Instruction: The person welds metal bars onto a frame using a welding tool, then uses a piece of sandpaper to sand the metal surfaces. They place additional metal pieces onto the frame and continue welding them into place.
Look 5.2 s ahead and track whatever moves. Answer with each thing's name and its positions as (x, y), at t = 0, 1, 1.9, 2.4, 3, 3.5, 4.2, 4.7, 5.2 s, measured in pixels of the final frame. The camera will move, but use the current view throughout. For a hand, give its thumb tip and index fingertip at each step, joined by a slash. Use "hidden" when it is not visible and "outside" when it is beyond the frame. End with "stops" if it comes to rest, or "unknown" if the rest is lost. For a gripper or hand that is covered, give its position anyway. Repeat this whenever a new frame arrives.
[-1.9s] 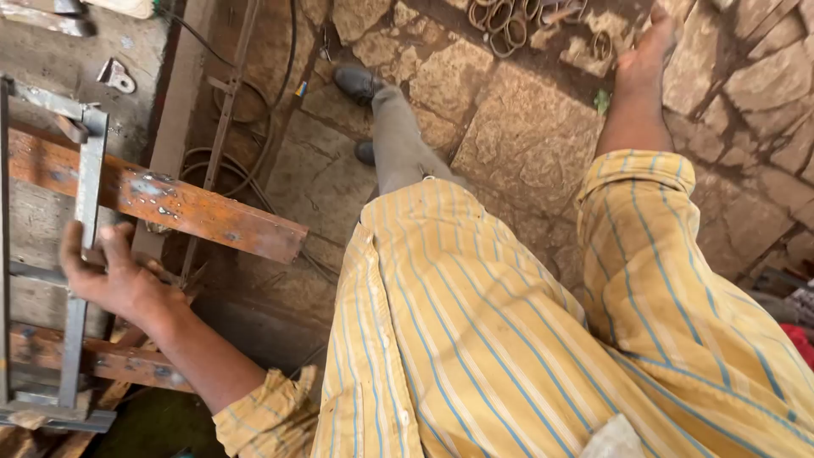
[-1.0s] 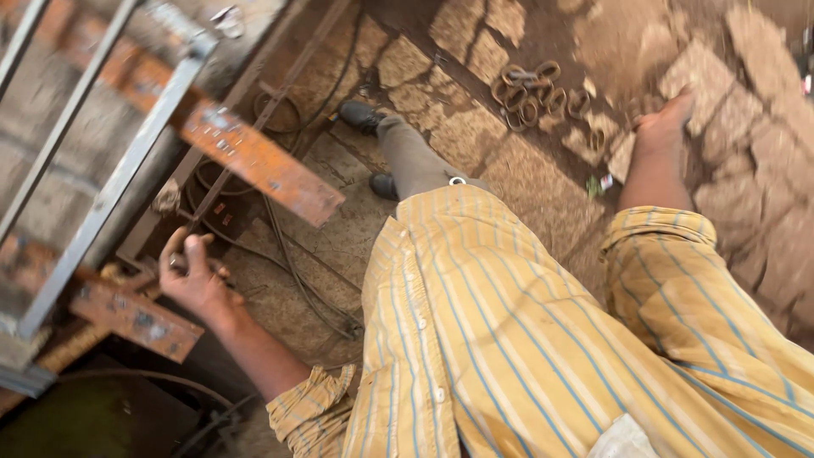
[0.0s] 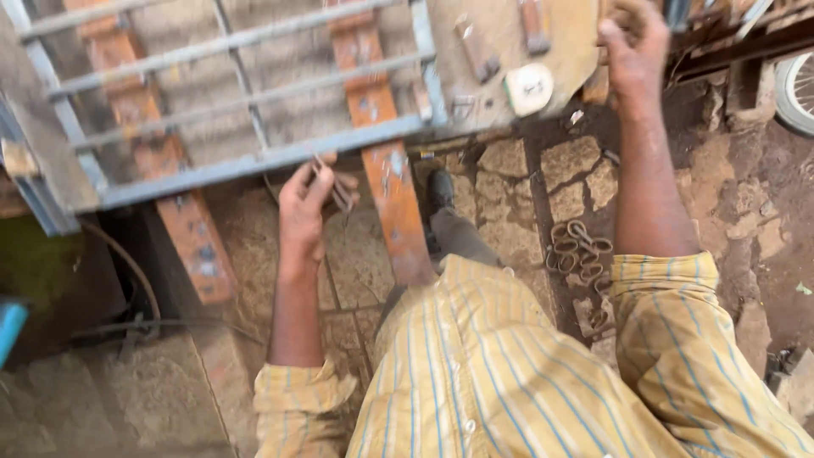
blue and black welding electrode holder: (678, 13) hidden (616, 294) (541, 298) (451, 203) (451, 198) (449, 195) (449, 203) (454, 206)
small folded metal hinge piece: (333, 186) (269, 139) stops
small folded metal hinge piece: (421, 99) (421, 99) (422, 102) (422, 100) (422, 98) (422, 99) (424, 100) (424, 99) (405, 98)
left hand: (329, 176)/(328, 155) (291, 119)/(262, 126) (417, 104)/(415, 101) (418, 100)/(415, 99) (414, 102)/(416, 105) (416, 103)/(415, 103) (416, 103)/(417, 105) (416, 103)/(418, 107) (402, 106)/(392, 92)

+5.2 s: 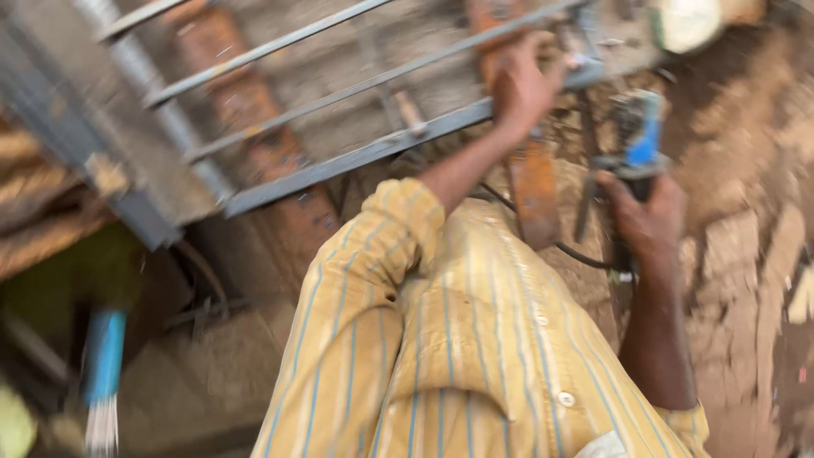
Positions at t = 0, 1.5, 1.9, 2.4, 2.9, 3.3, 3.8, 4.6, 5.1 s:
blue and black welding electrode holder: (632, 165) (634, 165) (635, 165) (626, 157) (620, 144) (622, 143) (621, 142) (620, 141) (674, 163)
left hand: (568, 56)/(548, 40) (580, 52)/(567, 66) (574, 50)/(574, 58) (578, 48)/(575, 57) (578, 49)/(572, 58) (579, 48)/(571, 53) stops
right hand: (605, 176)/(624, 173) (595, 173)/(632, 161) (597, 174)/(629, 163) (590, 169)/(621, 153) (583, 160)/(621, 149) (584, 159)/(625, 142) (583, 159)/(623, 142) (584, 160)/(626, 149) (633, 174)/(655, 165)

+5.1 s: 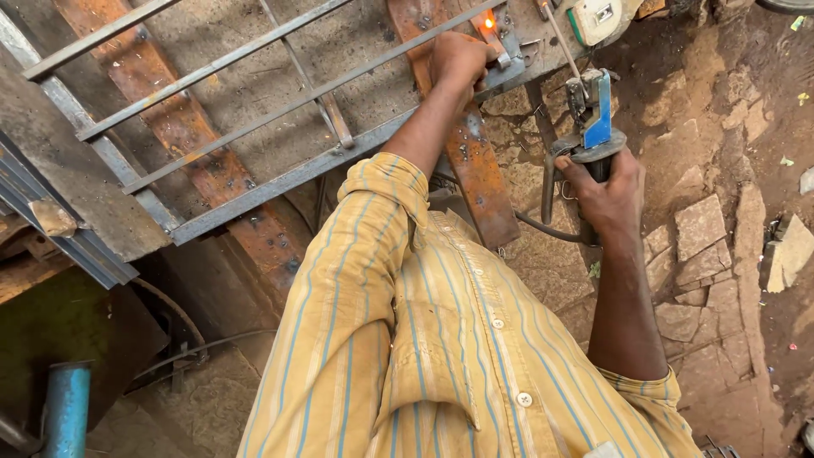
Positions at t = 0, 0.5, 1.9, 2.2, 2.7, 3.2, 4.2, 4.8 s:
blue and black welding electrode holder: (595, 145) (678, 165) (742, 156) (729, 160) (757, 157) (812, 12) outside outside
small folded metal hinge piece: (336, 121) (336, 121) (469, 59) (475, 66) (470, 63) (478, 65) (471, 57) (487, 51)
left hand: (492, 51)/(488, 55) (457, 55)/(454, 56) (459, 76)/(452, 56) (472, 105)/(451, 69) (452, 90)/(446, 64) (456, 75)/(449, 65) (465, 97)/(441, 69) (457, 65)/(446, 57)
right hand: (560, 161)/(581, 150) (602, 155)/(615, 145) (634, 151)/(647, 144) (628, 155)/(639, 149) (640, 148)/(646, 139) (687, 1)/outside outside outside

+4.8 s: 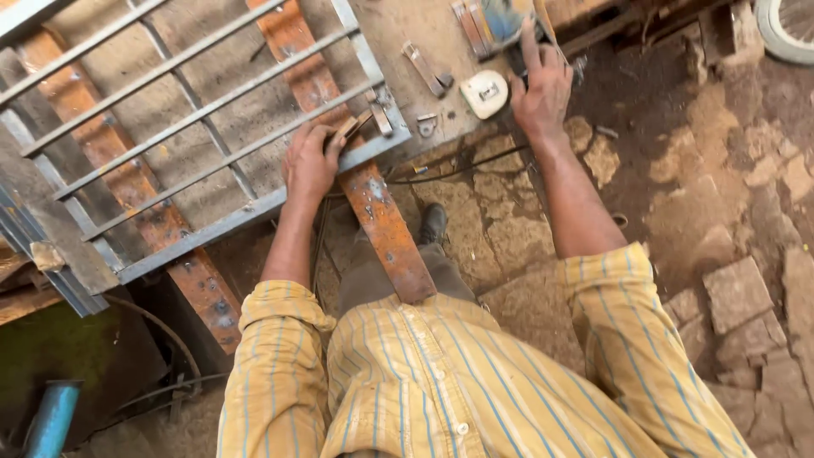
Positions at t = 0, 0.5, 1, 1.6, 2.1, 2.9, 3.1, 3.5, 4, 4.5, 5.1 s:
blue and black welding electrode holder: (515, 36) (545, 24) (544, 55) stops
small folded metal hinge piece: (352, 127) (314, 170) (324, 189) (342, 179) (355, 191) (375, 210) stops
short rusty flat metal strip: hidden hidden hidden hidden (336, 214) (378, 197) (384, 195) (346, 141) (350, 129) stops
left hand: (340, 137)/(332, 131) (303, 189)/(296, 186) (308, 205)/(306, 201) (322, 192)/(322, 190) (302, 209)/(296, 211) (363, 217)/(354, 212) (360, 216)/(341, 189) (332, 157)/(325, 148) (331, 140)/(325, 137) stops
right hand: (513, 71)/(536, 21) (537, 53)/(573, 18) (441, 60)/(442, 41) (408, 55)/(413, 50) (370, 204)/(368, 205) (403, 205)/(397, 206) (411, 195)/(406, 201) (394, 152)/(379, 160) (432, 166)/(419, 167) stops

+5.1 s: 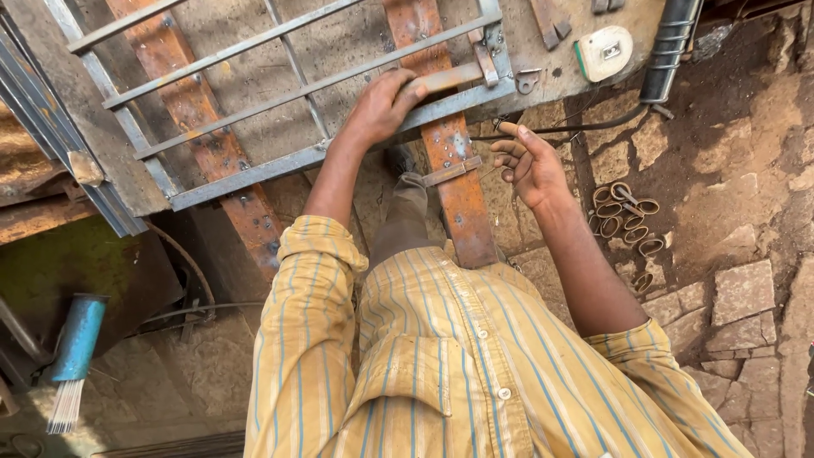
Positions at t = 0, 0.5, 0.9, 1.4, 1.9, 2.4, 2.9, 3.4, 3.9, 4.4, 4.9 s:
short rusty flat metal strip: (443, 80) (442, 78) (447, 84) (438, 76) (448, 69) (453, 69) (456, 66) (447, 70) (447, 71) (441, 74) (397, 84)
left hand: (421, 89)/(413, 77) (422, 85)/(411, 78) (433, 98)/(415, 89) (419, 93)/(404, 87) (432, 87)/(413, 86) (443, 97)/(419, 87) (439, 81)/(430, 64) (422, 129)/(403, 84) (399, 107)/(410, 90) (433, 116)/(408, 84) (375, 106)/(379, 109)
right hand: (522, 128)/(504, 126) (519, 129)/(502, 127) (522, 130)/(505, 128) (485, 101)/(491, 98) (486, 110)/(492, 92) (485, 109)/(489, 93) (489, 112)/(494, 97) (487, 113)/(493, 103) (489, 111)/(495, 99) (486, 113)/(490, 104) (495, 115)/(488, 121)

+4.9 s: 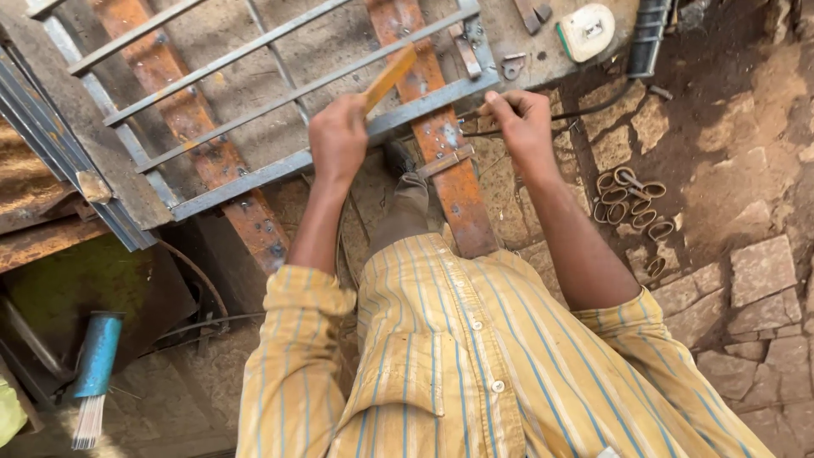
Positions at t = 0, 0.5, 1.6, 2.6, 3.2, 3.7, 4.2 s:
blue and black welding electrode holder: (653, 15) (653, 15) (653, 15) (653, 15) (653, 15) (650, 39) (648, 60)
small folded metal hinge piece: (445, 162) (431, 170) (434, 151) (324, 112) stops
short rusty flat metal strip: (387, 79) (423, 113) hidden outside stops
left hand: (364, 100)/(369, 104) (426, 182)/(407, 183) (420, 179)/(412, 167) (333, 133)/(312, 138) (338, 171)/(319, 177) (340, 174)/(336, 180) (338, 185)/(331, 193)
right hand: (483, 100)/(477, 107) (443, 141)/(434, 143) outside/(571, 0) (329, 118)/(329, 113) (370, 94)/(364, 88) (563, 12)/outside outside

